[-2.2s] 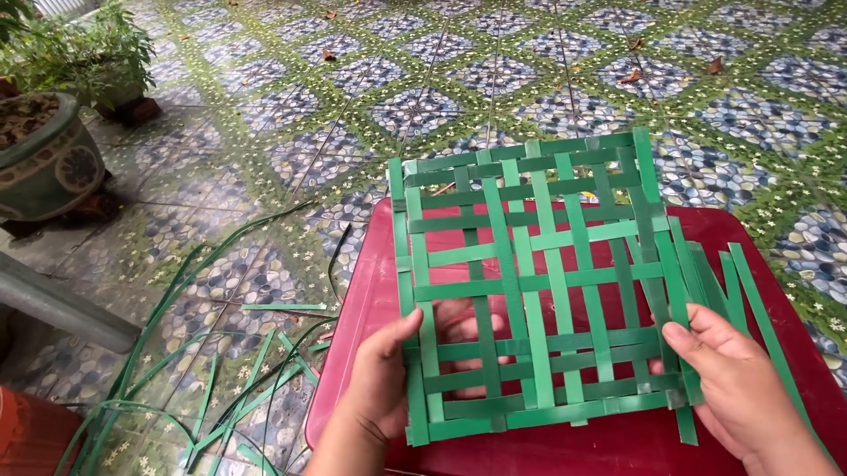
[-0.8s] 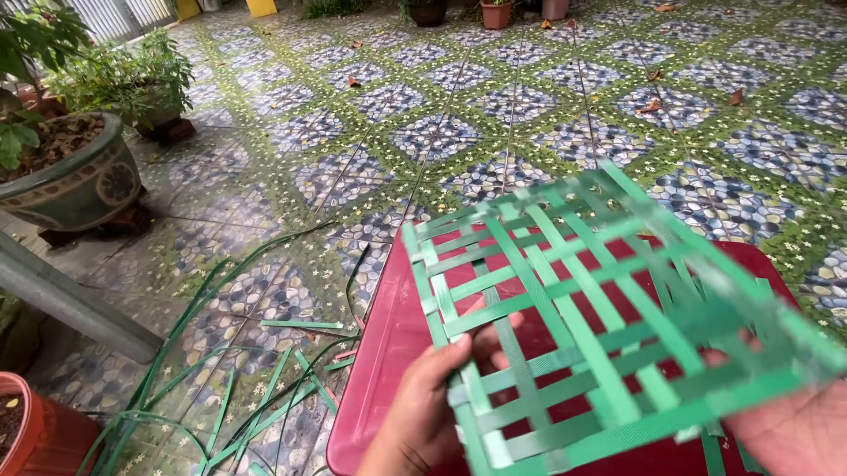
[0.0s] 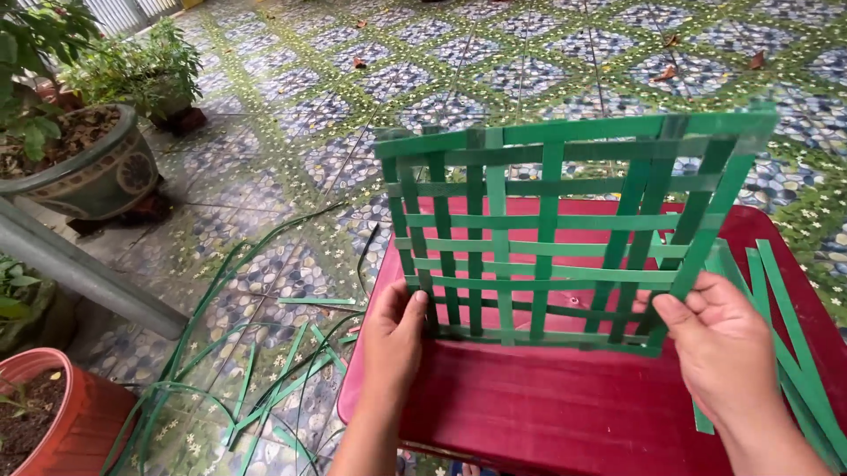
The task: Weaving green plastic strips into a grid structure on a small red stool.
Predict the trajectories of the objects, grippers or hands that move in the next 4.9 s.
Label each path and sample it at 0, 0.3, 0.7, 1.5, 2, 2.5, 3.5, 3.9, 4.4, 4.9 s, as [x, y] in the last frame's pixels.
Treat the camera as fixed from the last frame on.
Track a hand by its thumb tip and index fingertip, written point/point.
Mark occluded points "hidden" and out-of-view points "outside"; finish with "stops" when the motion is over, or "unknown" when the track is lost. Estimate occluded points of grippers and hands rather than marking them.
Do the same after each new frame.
left hand: [418, 293]/[423, 284] [428, 297]/[430, 293] [437, 296]/[433, 297] [444, 308]/[442, 286] [443, 311]/[442, 291] [439, 314]/[444, 301] [449, 342]/[451, 283] [446, 353]/[452, 286] [431, 324]/[442, 276] [434, 312]/[431, 293]
right hand: [664, 298]/[681, 279] [637, 313]/[631, 302] [633, 320]/[626, 309] [631, 324]/[628, 315] [629, 325]/[625, 319] [632, 325]/[623, 313] [657, 311]/[689, 289] [664, 312]/[687, 287] [652, 307]/[642, 282] [628, 319]/[628, 293]

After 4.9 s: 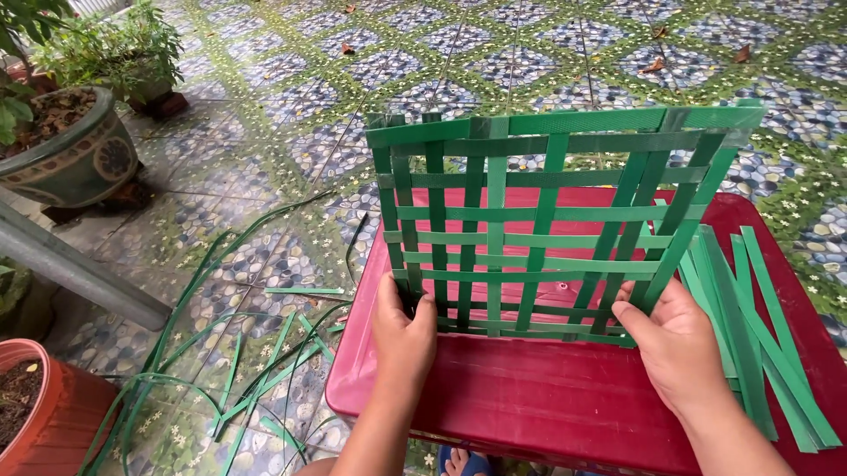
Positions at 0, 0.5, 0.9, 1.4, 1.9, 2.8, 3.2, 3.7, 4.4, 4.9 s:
woven green plastic strip grid: [537, 235] [538, 247] [537, 246] [539, 247] [541, 251] [546, 256] [545, 252] stops
left hand: [425, 298]/[422, 278] [425, 310]/[423, 296] [426, 312]/[423, 296] [426, 312]/[425, 294] [427, 311]/[426, 283] [428, 283]/[422, 266] [430, 281]/[420, 259] [431, 283]/[425, 265] [432, 291]/[428, 275] [434, 292]/[429, 273]
right hand: [619, 304]/[619, 279] [621, 309]/[624, 293] [619, 309]/[624, 294] [619, 312]/[625, 295] [622, 315]/[628, 297] [645, 300]/[649, 269] [644, 298]/[642, 280] [640, 300]/[633, 284] [636, 307]/[627, 289] [641, 303]/[630, 297]

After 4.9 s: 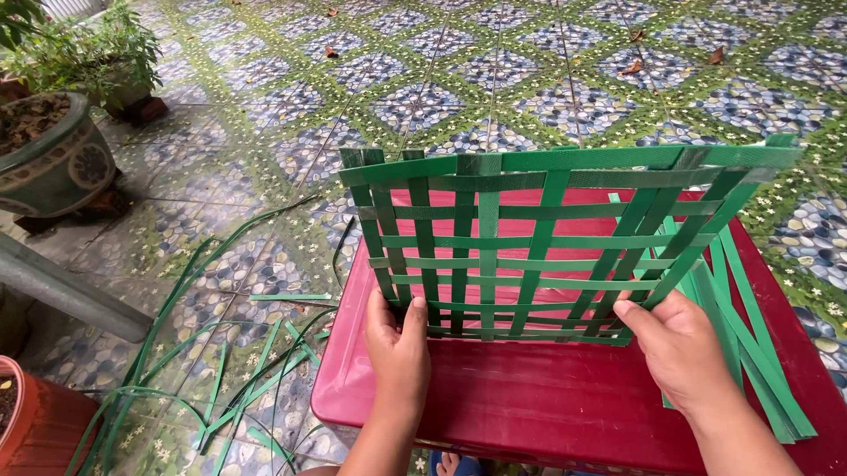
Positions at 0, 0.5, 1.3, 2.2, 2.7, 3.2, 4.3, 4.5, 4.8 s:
woven green plastic strip grid: [531, 251] [531, 250] [536, 260] [537, 264] [532, 258] [532, 257] [506, 267] [502, 273] [497, 267]
left hand: [417, 296]/[412, 278] [416, 300]/[412, 283] [418, 297]/[409, 274] [410, 281]/[407, 269] [412, 284]/[411, 269] [414, 284]/[410, 264] [564, 305]/[543, 311] [559, 308]/[535, 320] [545, 304]/[532, 305]
right hand: [621, 302]/[610, 296] [619, 303]/[608, 296] [632, 306]/[619, 284] [627, 310]/[628, 284] [625, 305]/[631, 274] [625, 306]/[630, 275] [620, 317]/[620, 295] [617, 321]/[614, 296] [614, 319]/[610, 294]

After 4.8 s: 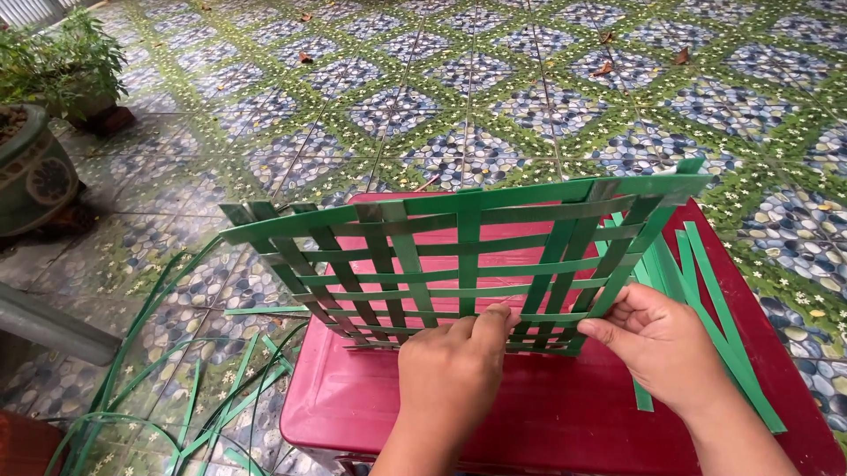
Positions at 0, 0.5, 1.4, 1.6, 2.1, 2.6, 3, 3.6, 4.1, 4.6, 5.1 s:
woven green plastic strip grid: [463, 278] [469, 269] [462, 259] [460, 256] [462, 253] [459, 275] [458, 269] [461, 280] [462, 277] [462, 275] [456, 266]
left hand: [510, 315]/[497, 316] [535, 330]/[521, 305] [504, 307]/[490, 319] [540, 323]/[527, 316] [530, 316]/[491, 313] [506, 316]/[483, 330] [501, 311]/[481, 335] [527, 318]/[494, 334] [518, 310]/[487, 330] [514, 321]/[493, 313] [523, 308]/[506, 306]
right hand: [583, 325]/[578, 300] [587, 324]/[582, 297] [580, 325]/[578, 301] [575, 327]/[573, 299] [573, 328]/[571, 299] [577, 326]/[574, 297] [575, 326]/[574, 301] [559, 321]/[551, 316] [557, 320]/[549, 319] [569, 323]/[563, 297] [568, 319]/[563, 301]

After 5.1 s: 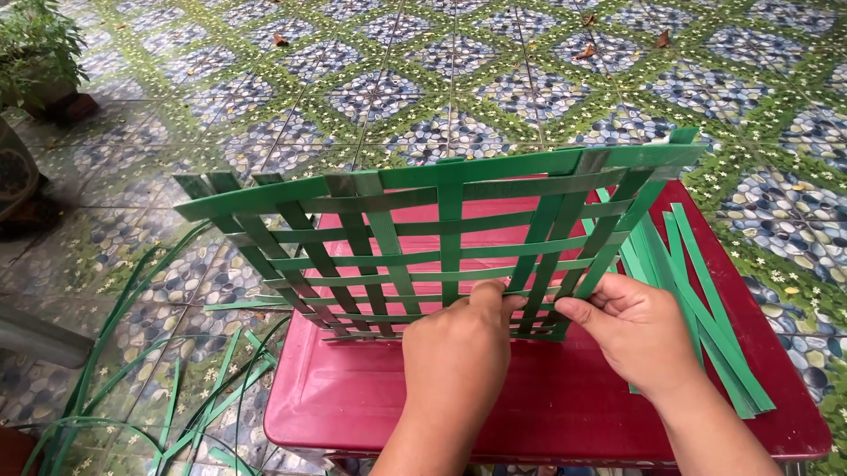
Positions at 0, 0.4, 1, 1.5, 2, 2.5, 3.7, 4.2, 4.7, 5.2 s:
woven green plastic strip grid: [445, 254] [443, 249] [443, 251] [445, 248] [442, 245] [438, 246] [431, 248] [413, 240] [408, 242] [414, 240]
left hand: [515, 295]/[497, 294] [485, 296]/[477, 298] [507, 293]/[491, 303] [511, 292]/[496, 288] [487, 291]/[486, 292] [479, 292]/[481, 296] [487, 297]/[489, 298] [505, 310]/[511, 302] [513, 302]/[505, 329] [469, 303]/[453, 279]
right hand: [560, 305]/[554, 287] [561, 308]/[554, 288] [564, 307]/[551, 283] [564, 311]/[551, 288] [572, 299]/[565, 289] [580, 293]/[589, 306] [576, 293]/[585, 307] [552, 309]/[559, 320] stops

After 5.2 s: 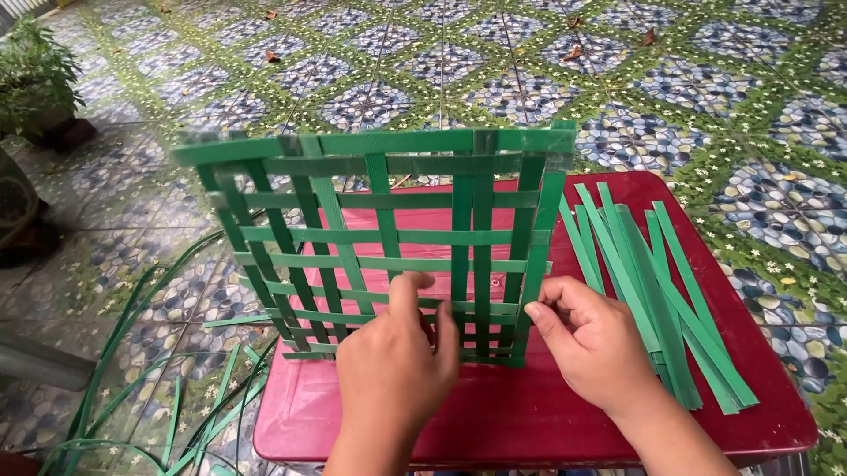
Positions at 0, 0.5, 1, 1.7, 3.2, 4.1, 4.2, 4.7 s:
woven green plastic strip grid: [389, 251] [386, 257] [389, 261] [385, 261] [408, 252] [442, 241] stops
left hand: [443, 312]/[428, 288] [437, 314]/[449, 309] [442, 315]/[457, 304] [454, 308]/[453, 295] [453, 300]/[449, 292] [304, 292]/[292, 276] [304, 293]/[293, 277] [318, 284]/[298, 274]
right hand: [531, 311]/[537, 321] [531, 308]/[537, 318] [533, 306]/[541, 317] [537, 304]/[532, 301] [530, 303]/[534, 301] [572, 279]/[575, 288] [572, 280]/[574, 288] [564, 278]/[568, 289]

